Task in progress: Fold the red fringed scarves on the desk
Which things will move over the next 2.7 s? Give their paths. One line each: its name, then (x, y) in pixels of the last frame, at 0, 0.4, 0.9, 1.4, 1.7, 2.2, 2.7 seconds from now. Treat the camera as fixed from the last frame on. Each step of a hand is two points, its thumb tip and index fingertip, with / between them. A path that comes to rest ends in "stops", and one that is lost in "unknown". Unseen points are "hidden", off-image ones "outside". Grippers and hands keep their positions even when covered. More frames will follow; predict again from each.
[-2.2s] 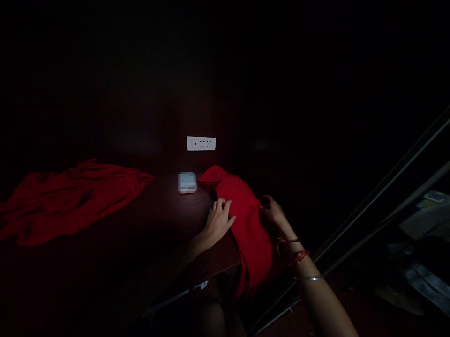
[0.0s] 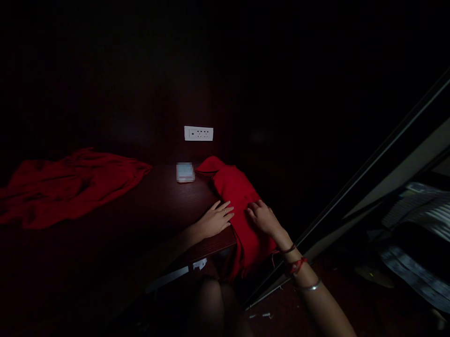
red fringed scarf: (245, 217) (244, 214) (243, 213) (243, 212) (244, 211) (241, 208) (238, 204)
left hand: (231, 223)/(236, 216) (230, 211)/(233, 212) (226, 214)/(232, 215) (224, 223)/(238, 227) (222, 230)/(236, 230) (221, 238)/(238, 233) (209, 227)/(221, 216)
right hand: (248, 209)/(249, 206) (248, 195)/(250, 193) (252, 198)/(253, 193) (244, 226)/(247, 208) (241, 231)/(244, 212) unknown

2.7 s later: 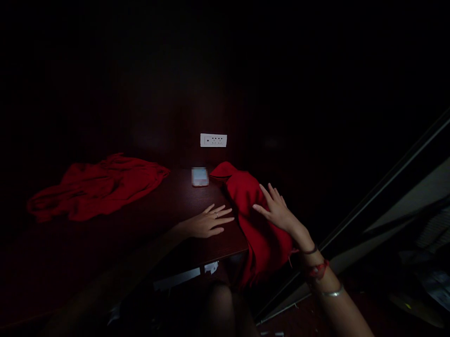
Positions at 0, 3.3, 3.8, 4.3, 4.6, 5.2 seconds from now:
red fringed scarf: (102, 194) (215, 157) (206, 182) (219, 173) (217, 206) (224, 204)
red fringed scarf: (105, 171) (101, 189) (106, 186) (104, 187) (105, 188) (113, 181)
left hand: (221, 230)/(234, 220) (108, 188)/(92, 179) (142, 202)/(141, 185) (117, 196)/(116, 187) (133, 196)/(126, 182) (112, 193)/(81, 182)
right hand: (252, 207)/(258, 187) (241, 112)/(244, 112) (184, 186)/(183, 171) (215, 152)/(207, 148) (221, 186)/(210, 181) (124, 194)/(138, 176)

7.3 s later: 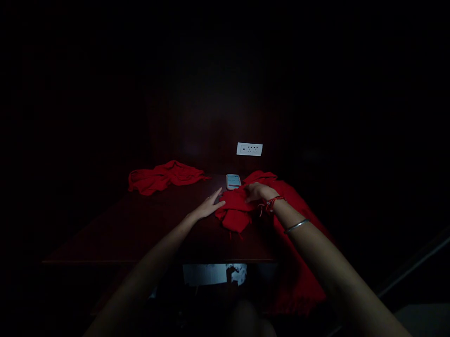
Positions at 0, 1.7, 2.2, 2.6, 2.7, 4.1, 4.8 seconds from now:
red fringed scarf: (302, 234) (295, 228) (297, 223) (290, 216) stops
red fringed scarf: (236, 208) (208, 195) (208, 195) (208, 195) (208, 195) (217, 206) (220, 195)
right hand: (246, 201)/(245, 191) (267, 205)/(278, 189) (270, 205)/(280, 189) (271, 208)/(280, 195) (270, 208)/(279, 195) (232, 196)/(234, 190) (247, 184)/(239, 179)

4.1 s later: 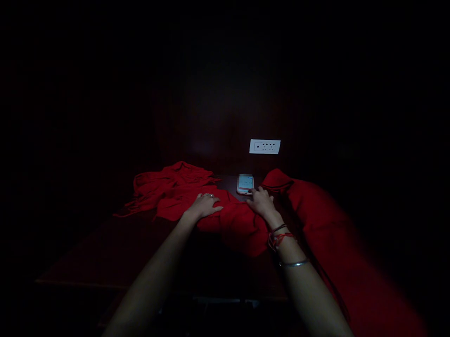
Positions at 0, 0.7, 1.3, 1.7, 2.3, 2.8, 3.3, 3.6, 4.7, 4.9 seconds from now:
red fringed scarf: (229, 218) (232, 205) (228, 193) (225, 208) (222, 212) (224, 215) (224, 218) (226, 219) (237, 208) (237, 209)
left hand: (222, 207)/(219, 202) (211, 188)/(207, 188) (199, 179)/(195, 181) (217, 197)/(213, 184) (214, 196)/(212, 200) (214, 201)/(216, 196) (223, 194)/(223, 193) (228, 196)/(229, 196) (216, 188)/(215, 188) (219, 195)/(217, 193)
right hand: (246, 203)/(248, 195) (265, 189)/(255, 183) (272, 180)/(268, 177) (250, 197)/(253, 185) (236, 202)/(236, 190) (247, 201)/(245, 201) (241, 190)/(240, 192) (239, 191)/(238, 193) unknown

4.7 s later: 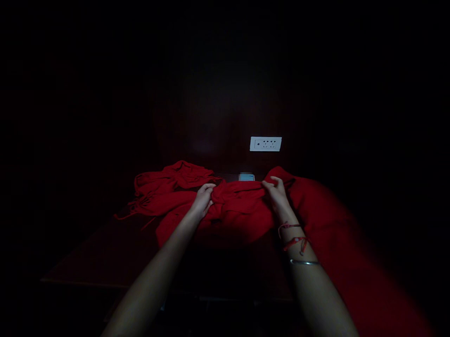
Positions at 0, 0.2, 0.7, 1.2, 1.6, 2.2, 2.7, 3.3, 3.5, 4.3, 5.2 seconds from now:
red fringed scarf: (236, 208) (236, 208) (228, 217) (231, 219) (234, 191) (249, 137) (230, 237) (223, 226) (224, 225) (292, 233) (316, 173)
left hand: (216, 188)/(215, 187) (219, 194)/(217, 193) (227, 191)/(228, 192) (238, 203)/(235, 203) (207, 165)/(205, 160) (158, 128)/(158, 122) (202, 211)/(205, 204) (215, 168)/(219, 173) (211, 168)/(214, 173) (259, 201)/(258, 192) (229, 149)/(235, 149)

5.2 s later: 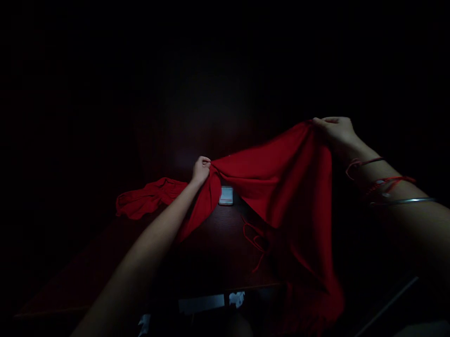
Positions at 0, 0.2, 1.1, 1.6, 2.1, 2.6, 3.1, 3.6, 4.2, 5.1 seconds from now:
red fringed scarf: (274, 183) (258, 201) (235, 210) (250, 194) (242, 223) (208, 219) (224, 227) (234, 218) (216, 197) (210, 218)
left hand: (210, 166)/(215, 166) (198, 161)/(202, 160) (197, 188)/(201, 186) (154, 176)/(156, 173) (178, 224)/(181, 218) (177, 183)/(180, 183) (203, 213)/(204, 204) (193, 199)/(199, 193) (78, 146)/(91, 143) (160, 156)/(164, 165)
right hand: (309, 123)/(307, 129) (294, 164)/(297, 166) (244, 166)/(244, 171) (289, 145)/(288, 147) (265, 200)/(263, 199) (219, 214)/(216, 205) (221, 195)/(216, 196) (237, 173)/(237, 172) (273, 171)/(267, 169) (237, 185)/(233, 186)

